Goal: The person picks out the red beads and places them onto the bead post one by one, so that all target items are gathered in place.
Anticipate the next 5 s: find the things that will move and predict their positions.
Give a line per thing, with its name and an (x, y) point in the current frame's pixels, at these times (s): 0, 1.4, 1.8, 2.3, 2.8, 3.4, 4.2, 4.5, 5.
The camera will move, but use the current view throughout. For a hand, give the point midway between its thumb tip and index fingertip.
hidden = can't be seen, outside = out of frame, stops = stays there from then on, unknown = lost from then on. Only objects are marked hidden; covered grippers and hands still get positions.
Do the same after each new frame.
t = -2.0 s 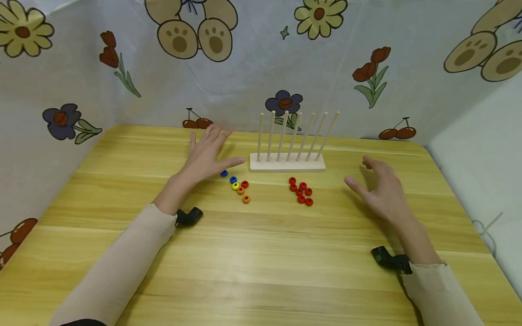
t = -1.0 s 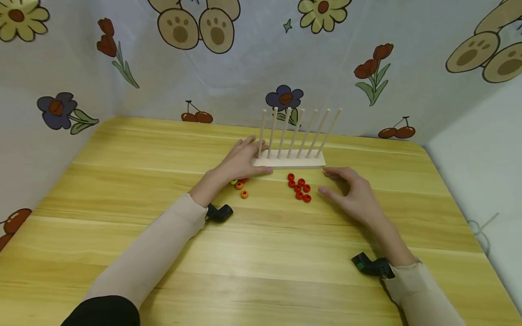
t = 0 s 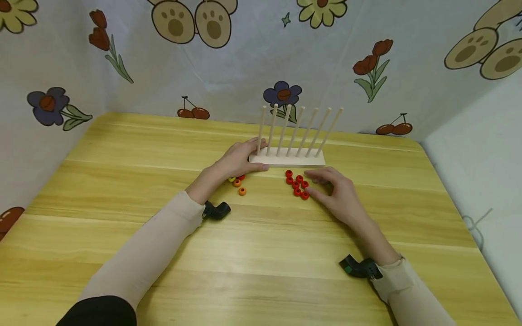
red bead: (305, 185) (303, 159) (292, 134) (272, 107) (268, 107) (260, 154) stops
right hand: (310, 181) (304, 159) (292, 132) (270, 105) (266, 103) (272, 108) (308, 148) (307, 166) (305, 175)

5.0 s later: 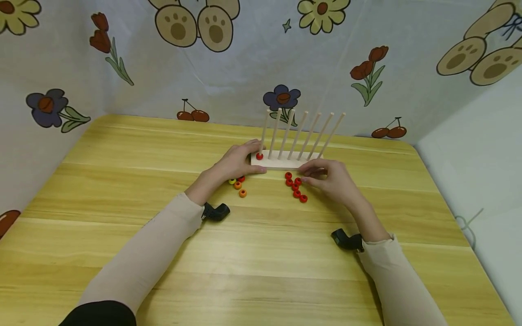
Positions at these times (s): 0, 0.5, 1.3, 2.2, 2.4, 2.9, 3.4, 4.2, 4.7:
red bead: (298, 181) (296, 181) (300, 155) (282, 104) (280, 108) (279, 107) (270, 108) (267, 108) (264, 149)
right hand: (304, 177) (298, 182) (302, 155) (283, 101) (280, 104) (279, 104) (272, 104) (269, 105) (271, 108)

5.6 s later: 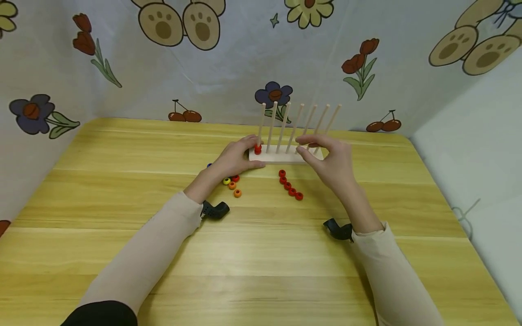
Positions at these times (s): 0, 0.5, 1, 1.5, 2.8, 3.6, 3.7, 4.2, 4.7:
red bead: (282, 174) (282, 174) (283, 174) (287, 169) (268, 98) (265, 104) (263, 107) (258, 143) (258, 143)
right hand: (301, 143) (294, 167) (286, 174) (288, 169) (267, 94) (262, 102) (261, 104) (269, 104) (289, 127)

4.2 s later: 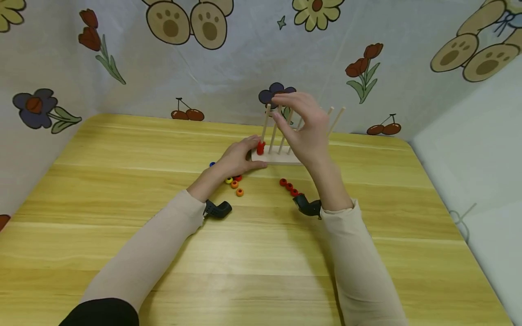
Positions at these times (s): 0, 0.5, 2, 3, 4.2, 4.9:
red bead: (283, 182) (283, 182) (283, 182) (283, 183) (286, 112) (274, 103)
right hand: (276, 105) (294, 128) (283, 181) (284, 186) (288, 110) (274, 99)

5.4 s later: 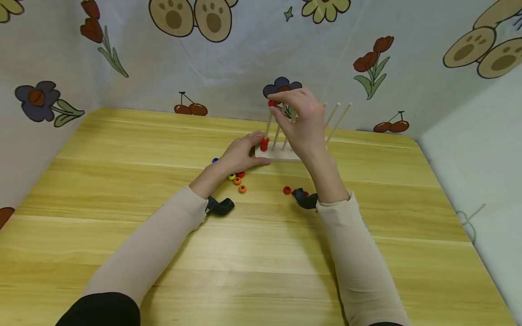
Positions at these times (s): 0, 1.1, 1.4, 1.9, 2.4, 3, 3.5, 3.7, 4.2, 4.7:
red bead: (272, 103) (266, 135) stops
red bead: (305, 195) (305, 195) (305, 195) (305, 195) (306, 190) (307, 170) (301, 137) (295, 119) (274, 97) (267, 131)
right hand: (273, 100) (297, 138) (305, 155) (307, 174) (305, 191) (310, 172) (303, 136) (298, 118) (276, 92) (277, 95)

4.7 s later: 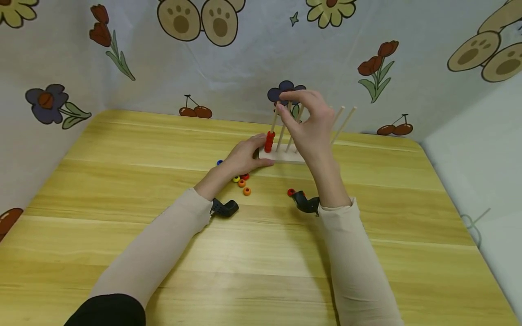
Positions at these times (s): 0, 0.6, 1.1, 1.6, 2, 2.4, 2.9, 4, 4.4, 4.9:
red bead: (301, 195) (301, 195) (301, 195) (301, 195) (301, 195) (301, 193) (303, 177) (282, 98) (278, 102) (272, 129)
right hand: (282, 99) (301, 116) (319, 146) (312, 174) (302, 193) (303, 194) (306, 178) (284, 94) (280, 99) (288, 100)

